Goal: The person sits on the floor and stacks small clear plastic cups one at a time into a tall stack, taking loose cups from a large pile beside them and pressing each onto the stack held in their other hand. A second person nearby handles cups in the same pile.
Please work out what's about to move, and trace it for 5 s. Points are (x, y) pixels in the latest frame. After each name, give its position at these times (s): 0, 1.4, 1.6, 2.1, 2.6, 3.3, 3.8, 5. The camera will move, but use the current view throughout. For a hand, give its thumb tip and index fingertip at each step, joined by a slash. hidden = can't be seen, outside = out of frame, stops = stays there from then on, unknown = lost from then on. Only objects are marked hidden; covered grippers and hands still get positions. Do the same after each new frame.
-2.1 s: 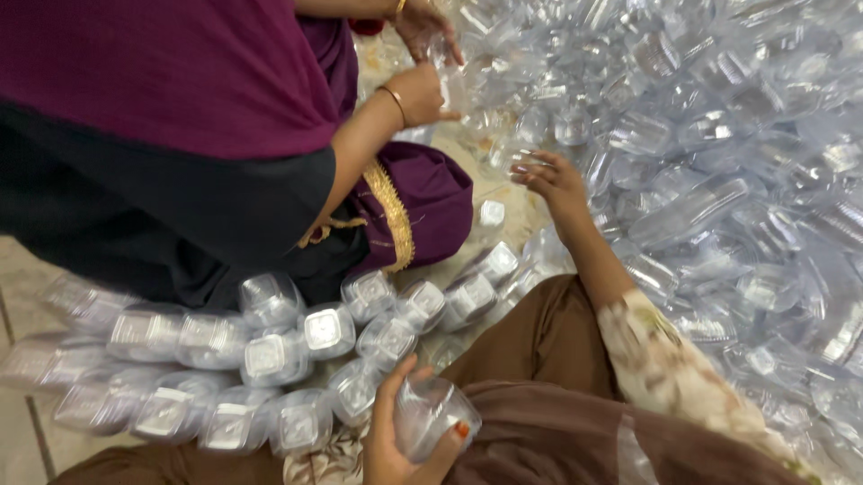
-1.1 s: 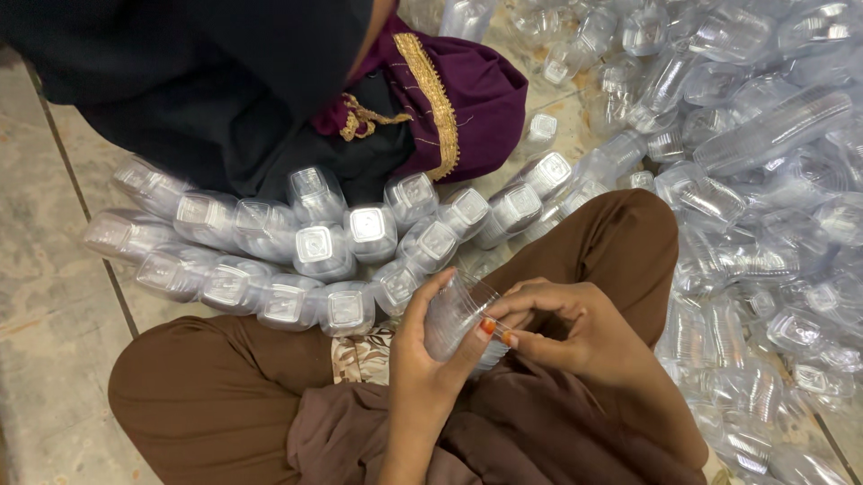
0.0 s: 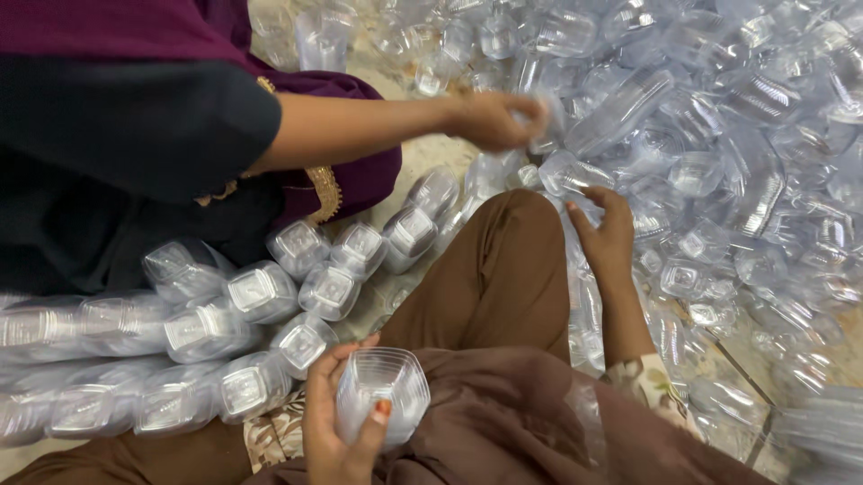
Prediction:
tall stack of clear plastic cups: (383, 396) (403, 387) (416, 386) (421, 396) (405, 399) (407, 401) (438, 400) (431, 400)
clear plastic cup: hidden (643, 210) (620, 221) (430, 369) (418, 371) hidden hidden hidden
clear plastic cup: hidden hidden hidden hidden hidden (607, 259) (587, 245) hidden
left hand: (384, 401)/(352, 347) (421, 392)/(381, 339) (436, 394)/(391, 328) (470, 417)/(399, 324) (431, 418)/(364, 333) (397, 403)/(376, 333) (451, 417)/(405, 335) (448, 415)/(400, 339)
right hand: (562, 204)/(582, 185) (627, 222)/(672, 179) (620, 242)/(651, 176) (492, 432)/(428, 285) (515, 422)/(414, 293) (585, 276)/(623, 244) (566, 266)/(611, 211) (565, 238)/(546, 248)

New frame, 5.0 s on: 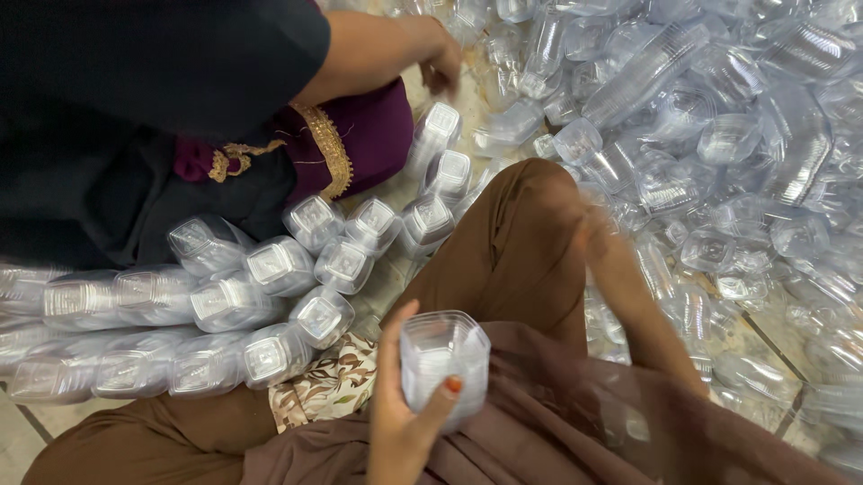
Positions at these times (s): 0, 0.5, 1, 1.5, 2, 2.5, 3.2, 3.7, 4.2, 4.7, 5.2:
tall stack of clear plastic cups: (442, 369) (453, 372) (459, 374) (461, 372) (477, 389) (490, 427) (506, 432) (493, 420) (486, 414) (498, 404) (486, 418)
clear plastic cup: hidden (608, 208) (618, 191) (627, 196) (576, 255) (496, 390) hidden hidden hidden hidden hidden
short stack of clear plastic cups: hidden hidden hidden hidden hidden (607, 223) (610, 217) (569, 227) (502, 297) (486, 300) (483, 315)
left hand: (458, 383)/(413, 311) (463, 383)/(426, 311) (474, 386)/(432, 314) (478, 385)/(434, 313) (486, 392)/(462, 318) (477, 386)/(483, 341) (515, 419)/(496, 371) (493, 408)/(499, 367) (505, 385)/(437, 317) (527, 378)/(449, 298) (463, 373)/(448, 306)
right hand: (583, 209)/(564, 220) (593, 200)/(607, 189) (649, 165)/(654, 164) (658, 171)/(666, 170) (573, 220)/(577, 210) (470, 388)/(446, 365) (601, 219)/(600, 222) (585, 259)/(583, 245) (524, 328)/(526, 316) (500, 333)/(494, 316) (529, 393)/(533, 398)

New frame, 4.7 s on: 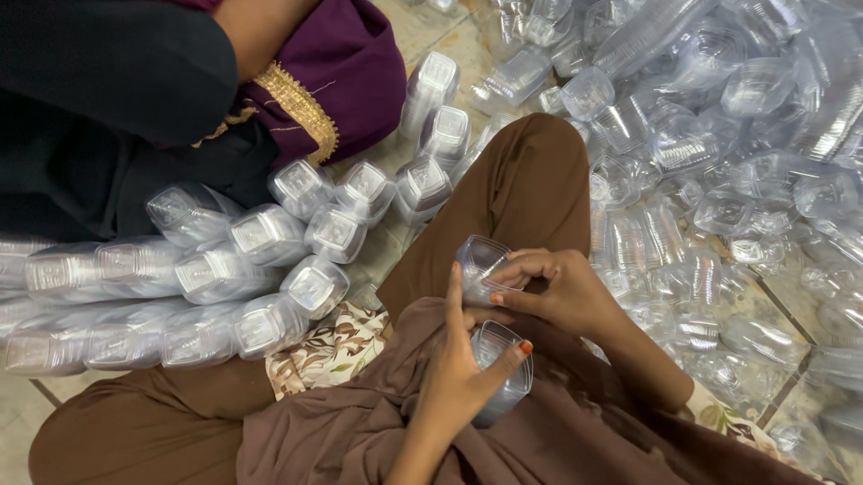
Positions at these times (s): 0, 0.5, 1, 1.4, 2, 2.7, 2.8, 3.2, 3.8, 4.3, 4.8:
tall stack of clear plastic cups: (496, 373) (485, 387) (474, 389) (483, 382) (488, 376) (476, 391) (477, 393) (488, 383) (490, 382) (487, 382) (472, 386)
short stack of clear plastic cups: (484, 269) (480, 285) (477, 293) (472, 287) (466, 289) (470, 289) (469, 292) (477, 287) (481, 285) (468, 290) (471, 293)
clear plastic cup: hidden (493, 346) (476, 360) hidden hidden hidden hidden hidden hidden hidden hidden
clear plastic cup: hidden hidden hidden hidden (514, 262) (484, 364) (485, 366) hidden hidden hidden hidden
clear plastic cup: hidden hidden hidden hidden hidden hidden hidden hidden hidden (507, 287) (478, 355)
left hand: (526, 348)/(446, 266) (460, 343)/(446, 274) (483, 356)/(446, 281) (496, 356)/(449, 278) (504, 346)/(448, 272) (472, 361)/(447, 279) (474, 366)/(445, 280) (505, 360)/(451, 278) (511, 357)/(457, 276) (495, 351)/(450, 276) (473, 359)/(449, 283)
right hand: (500, 301)/(494, 283) (528, 362)/(532, 368) (498, 454)/(481, 378) (494, 315)/(481, 293) (504, 300)/(525, 286) (509, 410)/(503, 391) (508, 424)/(493, 392) (506, 315)/(491, 275) (502, 306)/(498, 299) (516, 325)/(530, 319) (497, 426)/(479, 368)

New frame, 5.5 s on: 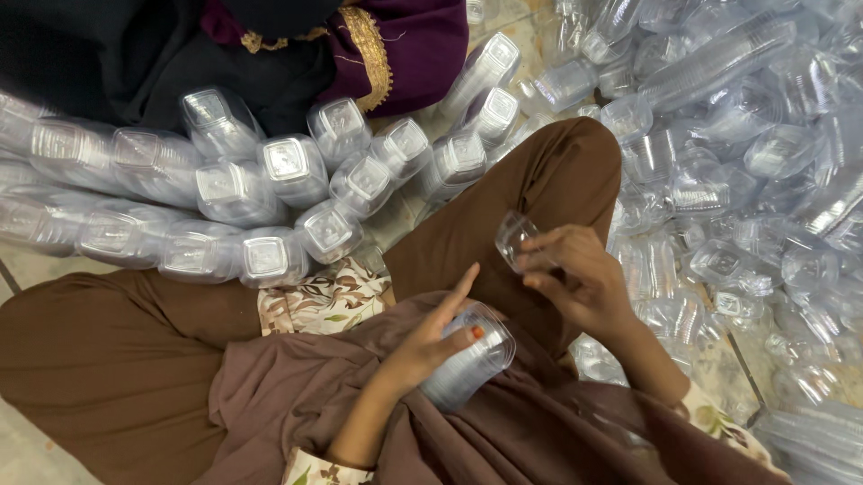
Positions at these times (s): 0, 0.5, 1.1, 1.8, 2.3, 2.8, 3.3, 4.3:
tall stack of clear plastic cups: (465, 358) (442, 359) (445, 356) (447, 354) (449, 349) (441, 348) (451, 363) (451, 356)
clear plastic cup: hidden hidden hidden hidden (650, 161) (633, 213) (550, 274) hidden
left hand: (476, 335)/(473, 269) (450, 321)/(463, 297) (448, 315)/(464, 301) (448, 320)/(466, 302) (445, 312)/(465, 297) (438, 310)/(459, 296) (452, 341)/(468, 312) (455, 338)/(476, 309)
right hand: (517, 286)/(521, 273) (488, 401)/(477, 331) (635, 211)/(637, 204) (520, 303)/(528, 269) (620, 172)/(672, 131) (616, 214)/(645, 195) (565, 321)/(568, 251) (598, 208)/(638, 168)

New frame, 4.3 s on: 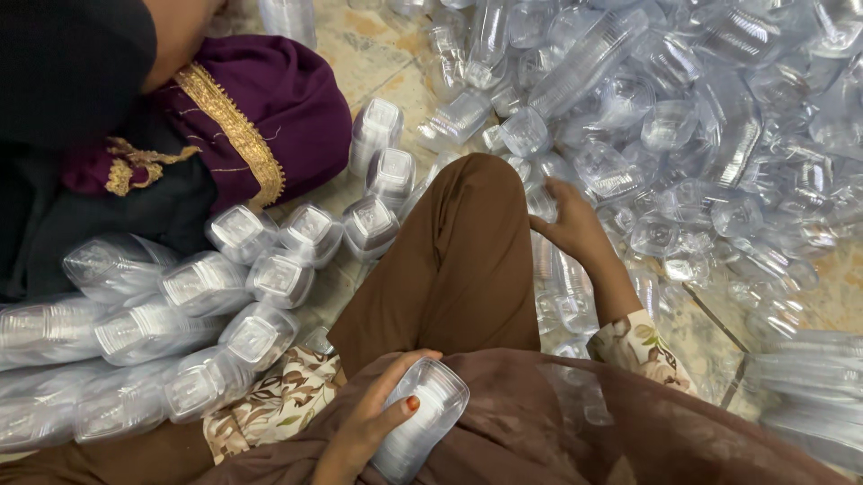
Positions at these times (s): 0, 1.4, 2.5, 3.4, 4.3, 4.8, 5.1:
tall stack of clear plastic cups: (417, 420) (415, 411) (410, 411) (409, 411) (416, 445) (418, 432) (419, 431)
short stack of clear plastic cups: hidden (561, 208) (556, 209) (556, 211) (418, 329) (429, 339) (434, 340)
left hand: (414, 403)/(433, 361) (401, 397)/(416, 360) (395, 382)/(425, 352) (394, 379)/(424, 351) (403, 449)/(438, 391) (415, 428)/(425, 348) (415, 427)/(432, 349)
right hand: (528, 220)/(552, 173) (474, 385)/(442, 319) (581, 221)/(583, 190) (572, 229)/(585, 201) (441, 357)/(419, 289) (464, 366)/(426, 297) (474, 361)/(431, 296)

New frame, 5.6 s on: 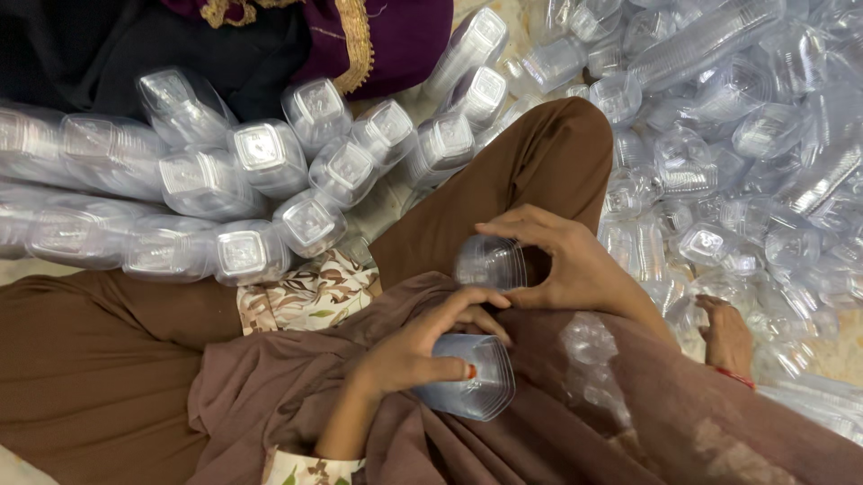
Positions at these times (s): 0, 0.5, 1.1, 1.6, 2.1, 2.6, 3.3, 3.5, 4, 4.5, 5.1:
tall stack of clear plastic cups: (461, 377) (452, 357) (450, 356) (456, 360) (445, 357) (444, 346) (444, 349) (442, 346) (447, 346) (450, 342) (454, 343)
short stack of clear plastic cups: (491, 265) (483, 257) (479, 257) (479, 261) (472, 269) (498, 253) (480, 273) (467, 264) (451, 249) (452, 253) (445, 264)
left hand: (469, 375)/(498, 306) (461, 349)/(489, 301) (460, 335)/(486, 282) (461, 346)/(496, 315) (457, 351)/(479, 312) (456, 329)/(478, 304) (467, 282)/(477, 250) (444, 265)/(466, 247) (427, 252)/(448, 241) (432, 256)/(451, 240) (446, 262)/(453, 234)
right hand: (505, 300)/(481, 225) (527, 295)/(517, 212) (495, 396)/(464, 310) (496, 305)/(479, 224) (478, 306)/(463, 246) (502, 295)/(507, 201) (508, 316)/(497, 225) (514, 356)/(495, 267) (494, 393)/(444, 314) (483, 320)/(467, 222) (467, 304)/(440, 226)

